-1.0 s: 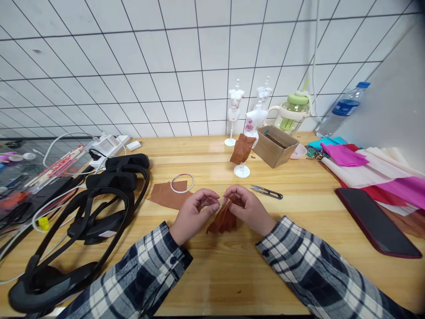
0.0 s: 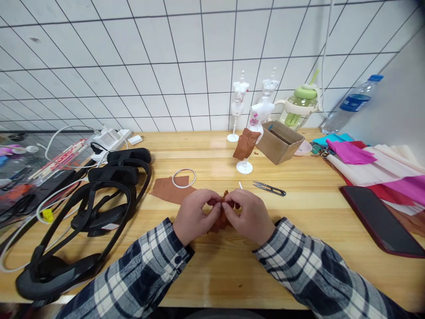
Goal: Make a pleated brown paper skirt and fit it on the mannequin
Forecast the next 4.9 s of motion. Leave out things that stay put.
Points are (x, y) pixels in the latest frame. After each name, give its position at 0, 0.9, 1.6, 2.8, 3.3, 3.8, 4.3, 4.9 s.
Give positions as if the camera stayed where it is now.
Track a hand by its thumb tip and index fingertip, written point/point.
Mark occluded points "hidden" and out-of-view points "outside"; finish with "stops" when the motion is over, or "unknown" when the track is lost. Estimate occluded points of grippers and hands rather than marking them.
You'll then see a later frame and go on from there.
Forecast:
pleated brown paper skirt piece: (221, 219) (225, 213) (248, 213) (247, 185) (237, 189) (235, 189) (212, 179) (222, 179)
white miniature mannequin with brown skirt: (254, 129) (254, 129) (246, 127) (214, 149) (216, 151) (215, 153) (218, 145) (221, 142)
left hand: (219, 204)/(220, 204) (222, 193)/(223, 189) (242, 163)/(241, 161) (221, 200)/(221, 209) (222, 204)/(223, 216) (222, 205)/(221, 212) (216, 199)/(220, 203) (215, 198)/(218, 207)
right hand: (225, 206)/(226, 210) (231, 200)/(235, 197) (250, 198)/(246, 191) (237, 160)/(243, 163) (228, 161)/(235, 167) (225, 163)/(236, 169) (233, 155)/(230, 160) (229, 155)/(229, 159)

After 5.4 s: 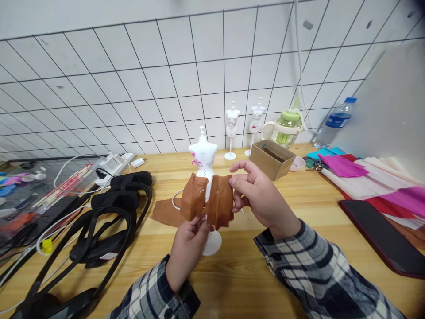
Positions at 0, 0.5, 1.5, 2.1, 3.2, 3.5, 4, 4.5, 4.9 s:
pleated brown paper skirt piece: (221, 201) (214, 201) (226, 208) (225, 207) (226, 210) (224, 212) (217, 199) (210, 203) (209, 206)
white miniature mannequin with brown skirt: (205, 174) (206, 171) (223, 178) (223, 177) (224, 177) (222, 180) (210, 172) stops
left hand: (214, 219)/(215, 225) (212, 218)/(215, 223) (213, 226)/(214, 234) (212, 225)/(214, 234) (209, 224)/(214, 227) (208, 225)/(212, 233) (212, 220)/(213, 232) (209, 223)/(216, 226) (208, 224)/(216, 229)
right hand: (229, 180)/(231, 173) (220, 195)/(221, 188) (223, 191)/(232, 191) (225, 189)/(229, 192) (222, 188)/(235, 193) (219, 193)/(235, 196) (227, 179)/(226, 182) (226, 181)/(224, 180) (220, 187)/(223, 187)

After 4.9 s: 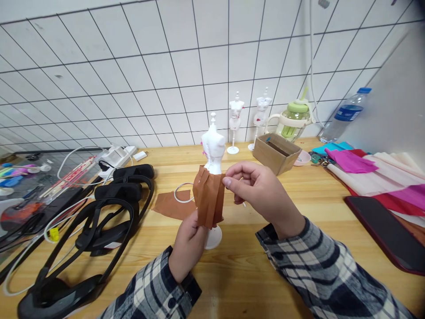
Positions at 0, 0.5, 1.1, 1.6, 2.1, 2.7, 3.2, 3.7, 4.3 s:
pleated brown paper skirt piece: (211, 199) (211, 200) (218, 202) (215, 201) (217, 188) (210, 179) (208, 178) (212, 180) (203, 178)
white miniature mannequin with brown skirt: (213, 167) (216, 169) (219, 169) (218, 168) (199, 163) (193, 158) (190, 160) (198, 161) (185, 157)
left hand: (210, 217)/(218, 222) (210, 217)/(216, 223) (214, 222)/(216, 235) (216, 224)/(222, 224) (213, 213)/(214, 219) (207, 207)/(202, 202) (208, 209)/(204, 206) (213, 212)/(208, 210) (203, 205)/(197, 201)
right hand: (223, 180)/(226, 180) (223, 181)/(227, 182) (228, 180)/(232, 183) (223, 179)/(239, 178) (229, 173)/(227, 174) (226, 178)/(226, 180) (214, 197)/(218, 198) (209, 207)/(219, 211) (224, 187)/(218, 190)

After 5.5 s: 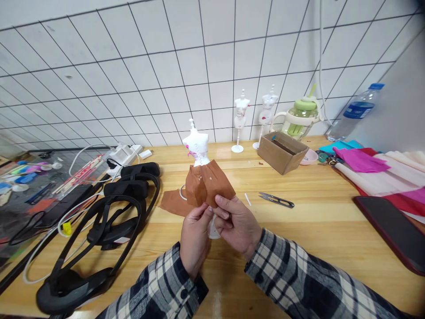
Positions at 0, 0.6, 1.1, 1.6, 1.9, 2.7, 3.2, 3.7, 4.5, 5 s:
pleated brown paper skirt piece: (218, 183) (210, 181) (210, 178) (212, 181) (218, 182) (209, 182) (195, 183) (208, 189) (212, 190) (206, 188)
white miniature mannequin with brown skirt: (201, 161) (194, 159) (192, 159) (196, 160) (202, 162) (201, 157) (189, 158) (206, 161) (208, 162) (200, 160)
left hand: (214, 206)/(215, 207) (210, 203)/(209, 202) (209, 202)/(206, 200) (211, 203)/(208, 203) (216, 206)/(214, 205) (211, 204)/(213, 207) (207, 202)/(209, 202) (214, 207)/(215, 209) (217, 209)/(218, 210) (214, 207)/(215, 208)
right hand: (215, 198)/(220, 197) (217, 195)/(216, 192) (217, 192)/(210, 193) (215, 197)/(217, 194) (215, 199)/(223, 198) (206, 212)/(203, 200) (215, 196)/(205, 198) (215, 203)/(213, 204) (224, 189)/(228, 208) (233, 204)/(214, 207)

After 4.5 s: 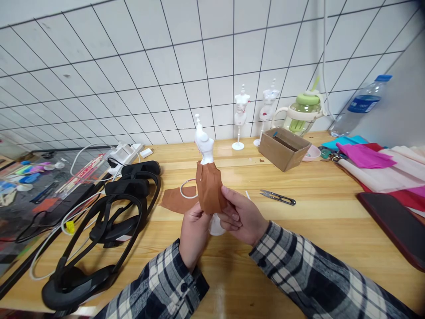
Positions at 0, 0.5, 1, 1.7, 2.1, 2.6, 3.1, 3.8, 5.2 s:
pleated brown paper skirt piece: (212, 188) (206, 185) (217, 187) (203, 172) (216, 178) (219, 179) (213, 175) (235, 203) (239, 203)
white miniature mannequin with brown skirt: (207, 159) (199, 158) (208, 161) (188, 153) (200, 157) (202, 158) (194, 154) (213, 220) (221, 219)
left hand: (217, 207)/(218, 208) (214, 205)/(215, 206) (219, 211)/(219, 207) (204, 196)/(199, 195) (213, 201)/(210, 195) (216, 202)/(212, 201) (209, 200)/(207, 201) (221, 230)/(225, 213) (228, 219)/(232, 213)
right hand: (224, 187)/(228, 206) (232, 202)/(213, 205) (213, 209)/(219, 218) (217, 201)/(214, 194) (221, 199)/(220, 196) (222, 206)/(219, 205) (206, 224)/(201, 222) (274, 215)/(257, 218) (254, 203)/(255, 208)

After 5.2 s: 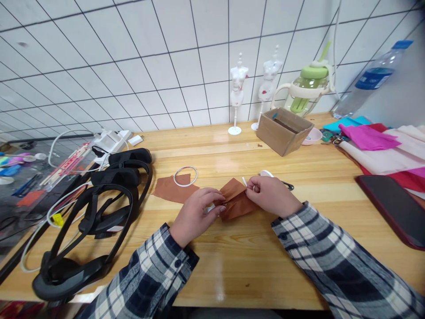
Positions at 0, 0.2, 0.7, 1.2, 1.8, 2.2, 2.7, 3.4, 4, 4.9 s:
white miniature mannequin with brown skirt: (216, 207) (215, 208) (216, 208) (217, 205) (225, 203) (225, 203) (219, 211) stops
thin white tape roll: (185, 176) (185, 176) (185, 176) (185, 176) (185, 176) (185, 176) (185, 176) (213, 194) (211, 192) (208, 201)
left hand: (223, 206)/(227, 201) (223, 207)/(229, 199) (221, 207)/(230, 200) (222, 208)/(226, 202) (224, 210)/(228, 206) (226, 213)/(229, 208) (182, 185)/(184, 182) (216, 214)/(218, 213) (213, 211)/(225, 205) (214, 208)/(217, 209)
right hand: (250, 190)/(251, 194) (252, 187)/(258, 201) (242, 186)/(251, 197) (244, 185)/(246, 190) (245, 183)/(241, 173) (249, 181)/(242, 173) (267, 167)/(261, 160) (227, 212)/(220, 196) (228, 207)/(228, 208) (228, 209)/(225, 212)

